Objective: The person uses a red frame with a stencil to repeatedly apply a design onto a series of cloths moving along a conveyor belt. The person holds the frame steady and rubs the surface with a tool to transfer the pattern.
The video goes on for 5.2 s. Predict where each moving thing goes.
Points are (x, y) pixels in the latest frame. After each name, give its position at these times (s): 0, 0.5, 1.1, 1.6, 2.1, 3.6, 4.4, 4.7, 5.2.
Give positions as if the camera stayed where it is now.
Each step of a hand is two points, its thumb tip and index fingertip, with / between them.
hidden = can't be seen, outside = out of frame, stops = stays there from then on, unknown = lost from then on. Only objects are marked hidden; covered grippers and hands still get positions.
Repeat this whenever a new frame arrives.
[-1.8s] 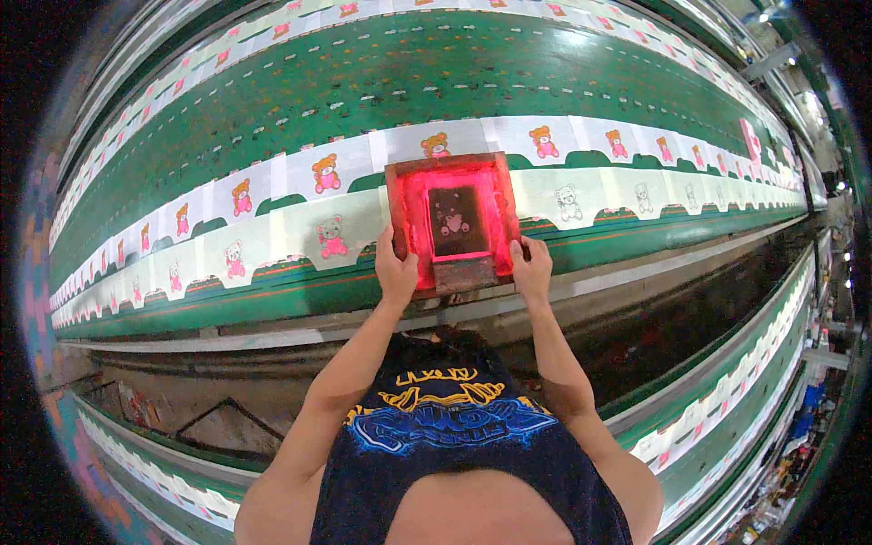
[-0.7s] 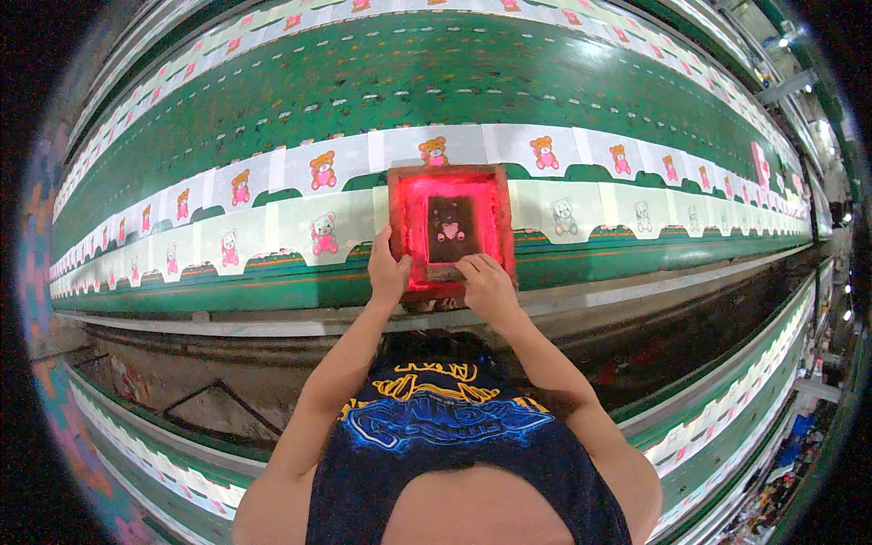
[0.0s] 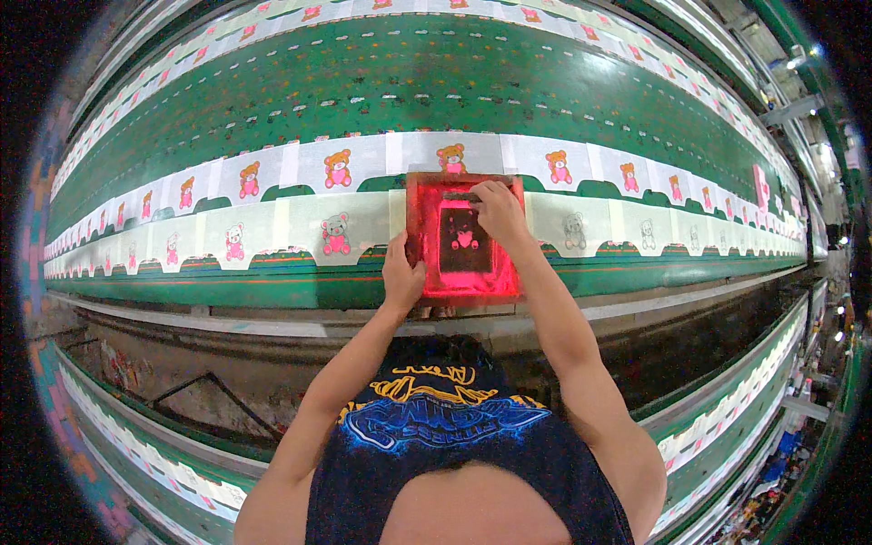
red wooden screen-printing frame: (466, 238) (465, 240) (496, 237) (562, 237) (557, 238) (562, 239) (564, 245) (565, 239) (564, 238)
wooden squeegee: (467, 199) (467, 286) (567, 283) (567, 283) (567, 283) (569, 280) (568, 222) (569, 202) (567, 280)
left hand: (419, 262)/(404, 232) (419, 263)/(403, 232) (446, 260)/(433, 229) (518, 258)/(508, 229) (517, 258)/(506, 231) (522, 259)/(511, 232) stops
right hand: (478, 207)/(473, 195) (480, 300)/(474, 282) (546, 269)/(551, 264) (603, 265)/(605, 261) (592, 285)/(605, 268) (582, 294)/(580, 278) (580, 238)/(575, 225) (582, 209)/(578, 199) (584, 289)/(585, 272)

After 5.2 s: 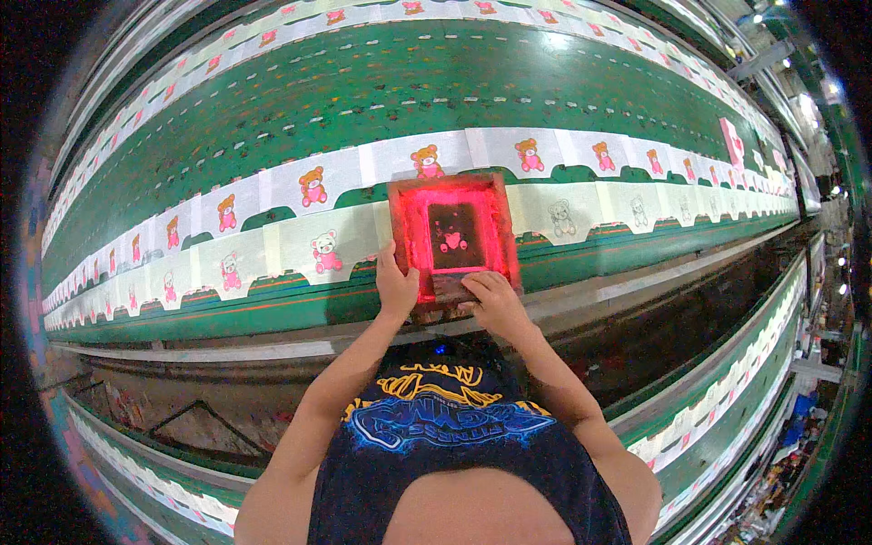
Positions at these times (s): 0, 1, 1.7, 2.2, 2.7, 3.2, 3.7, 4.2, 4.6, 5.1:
red wooden screen-printing frame: (454, 238) (551, 225) (546, 228) (553, 226) (553, 226) (551, 225) (568, 224) (624, 218) stops
wooden squeegee: (459, 285) (555, 269) (553, 270) (551, 255) (545, 192) (554, 268) (621, 256) stops
left hand: (412, 269)/(392, 241) (511, 251)/(498, 223) (508, 254)/(495, 227) (514, 253)/(501, 223) (515, 254)/(502, 224) (514, 253)/(501, 223) (530, 247)/(519, 220) (594, 239)/(585, 215) stops
right hand: (476, 294)/(471, 276) (596, 246)/(598, 241) (575, 284)/(575, 266) (577, 258)/(571, 247) (566, 201)/(563, 191) (582, 272)/(581, 255) (612, 245)/(612, 242) (658, 236)/(656, 233) (657, 237)/(655, 234) (646, 266)/(645, 249)

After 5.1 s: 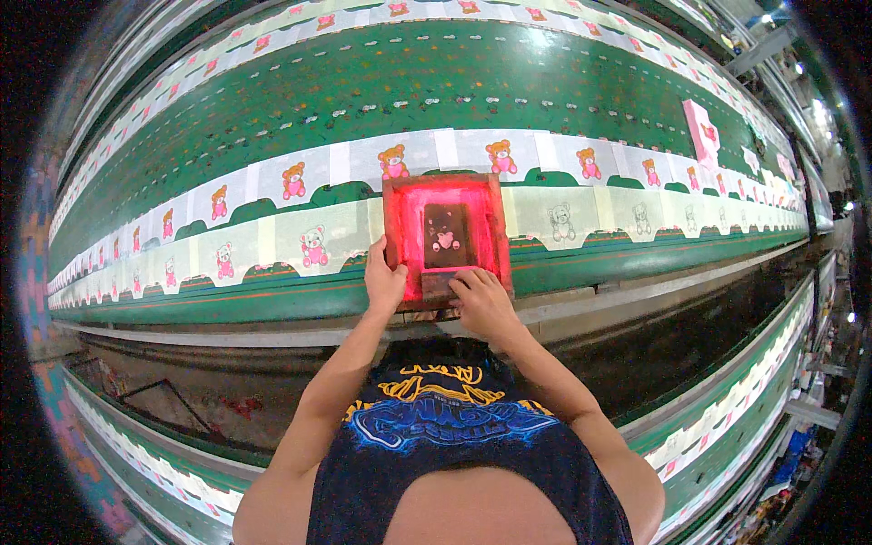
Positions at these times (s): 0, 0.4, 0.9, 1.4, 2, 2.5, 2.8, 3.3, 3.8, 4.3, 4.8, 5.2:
red wooden screen-printing frame: (447, 238) (446, 237) (449, 239) (445, 239) (446, 240) (479, 234) (538, 227) (550, 230) stops
wooden squeegee: (448, 285) (451, 212) (442, 269) (451, 211) (452, 289) (522, 277) (522, 277) (522, 277) (533, 272) (543, 272) (546, 195) (549, 267)
left hand: (399, 266)/(382, 238) (402, 268)/(384, 238) (402, 270)/(385, 239) (401, 270)/(384, 239) (404, 266)/(387, 235) (432, 261)/(414, 230) (493, 255)/(477, 225) (507, 254)/(492, 224) (508, 255)/(494, 225) stops
right hand: (460, 304)/(454, 282) (454, 226)/(451, 214) (459, 269)/(445, 259) (460, 225)/(455, 215) (478, 282)/(485, 265) (532, 266)/(542, 257) (585, 257)/(591, 251) (596, 257)/(599, 250) (568, 282)/(566, 263) (575, 277)/(568, 261) (565, 200)/(563, 189) (573, 271)/(567, 256)

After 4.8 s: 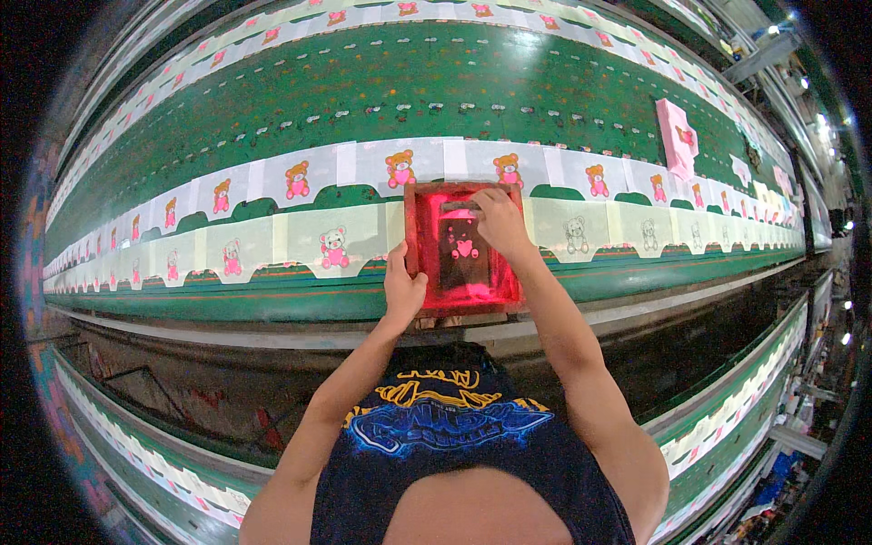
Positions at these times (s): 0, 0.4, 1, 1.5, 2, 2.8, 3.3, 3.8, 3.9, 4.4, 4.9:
red wooden screen-printing frame: (465, 245) (465, 248) (465, 248) (551, 240) (563, 243) (568, 242) stops
wooden squeegee: (466, 207) (464, 286) (578, 286) stops
left hand: (419, 275)/(403, 244) (419, 275)/(403, 244) (419, 272)/(404, 241) (507, 264)/(494, 233) (521, 261)/(509, 234) (525, 264)/(512, 236) stops
right hand: (475, 214)/(473, 202) (482, 293)/(472, 277) (521, 273)/(529, 268) (598, 265)/(602, 259) (607, 266)/(609, 259) (560, 242)/(585, 194) (559, 243)/(585, 191) (569, 234)/(598, 185) stops

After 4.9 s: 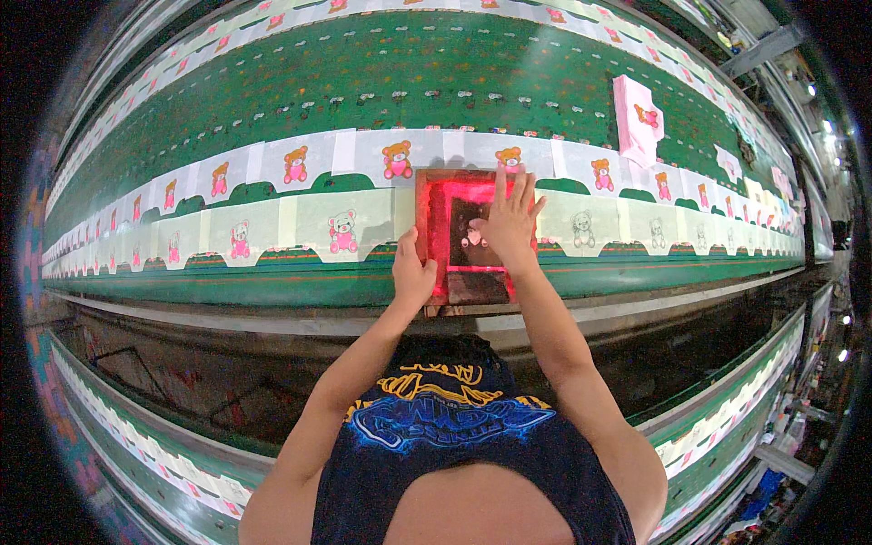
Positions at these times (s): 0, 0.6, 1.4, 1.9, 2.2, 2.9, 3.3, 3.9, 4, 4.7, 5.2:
red wooden screen-printing frame: (476, 236) (474, 236) (473, 235) (473, 235) (472, 235) (472, 235) (471, 235) (472, 238) (474, 238) (499, 233) (570, 234)
wooden squeegee: (477, 286) (477, 286) (477, 286) (477, 286) (472, 285) (473, 288) (475, 217) (474, 263) (475, 280) (577, 280) (577, 280)
right hand: (475, 223)/(505, 166) (491, 221)/(523, 184) (531, 288)/(535, 282) (537, 296)/(547, 277) (492, 302)/(486, 283) (491, 296)/(481, 280) (488, 230)/(482, 214) (489, 274)/(483, 255) (490, 292)/(483, 272) (555, 264)/(559, 259) (612, 262)/(615, 255)

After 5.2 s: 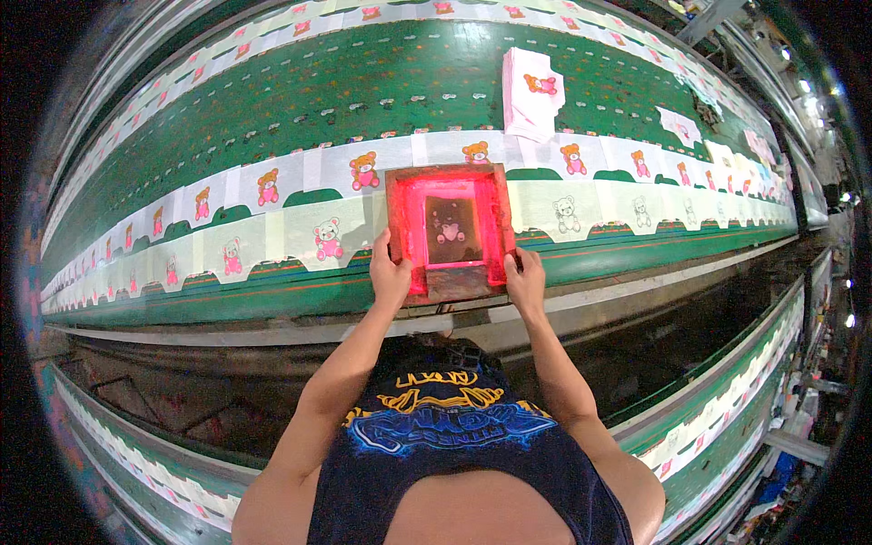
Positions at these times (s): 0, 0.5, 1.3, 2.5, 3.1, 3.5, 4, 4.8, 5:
red wooden screen-printing frame: (450, 232) (450, 232) (452, 233) (451, 233) (544, 224) (554, 222) stops
wooden squeegee: (456, 281) (456, 281) (455, 271) (546, 270) stops
left hand: (404, 258)/(386, 230) (403, 259)/(385, 232) (407, 261)/(390, 233) (410, 259)/(391, 232) (498, 249)/(483, 220) (512, 246)/(497, 219) (512, 246)/(499, 219) (519, 245)/(505, 219) (519, 246)/(505, 218)
right hand: (506, 256)/(514, 248) (495, 268)/(506, 251) (474, 275)/(464, 261) (511, 254)/(522, 245) (590, 249)/(594, 240) (601, 247)/(603, 237) (584, 240)/(599, 207) (580, 216)/(592, 188) (581, 273)/(580, 252)

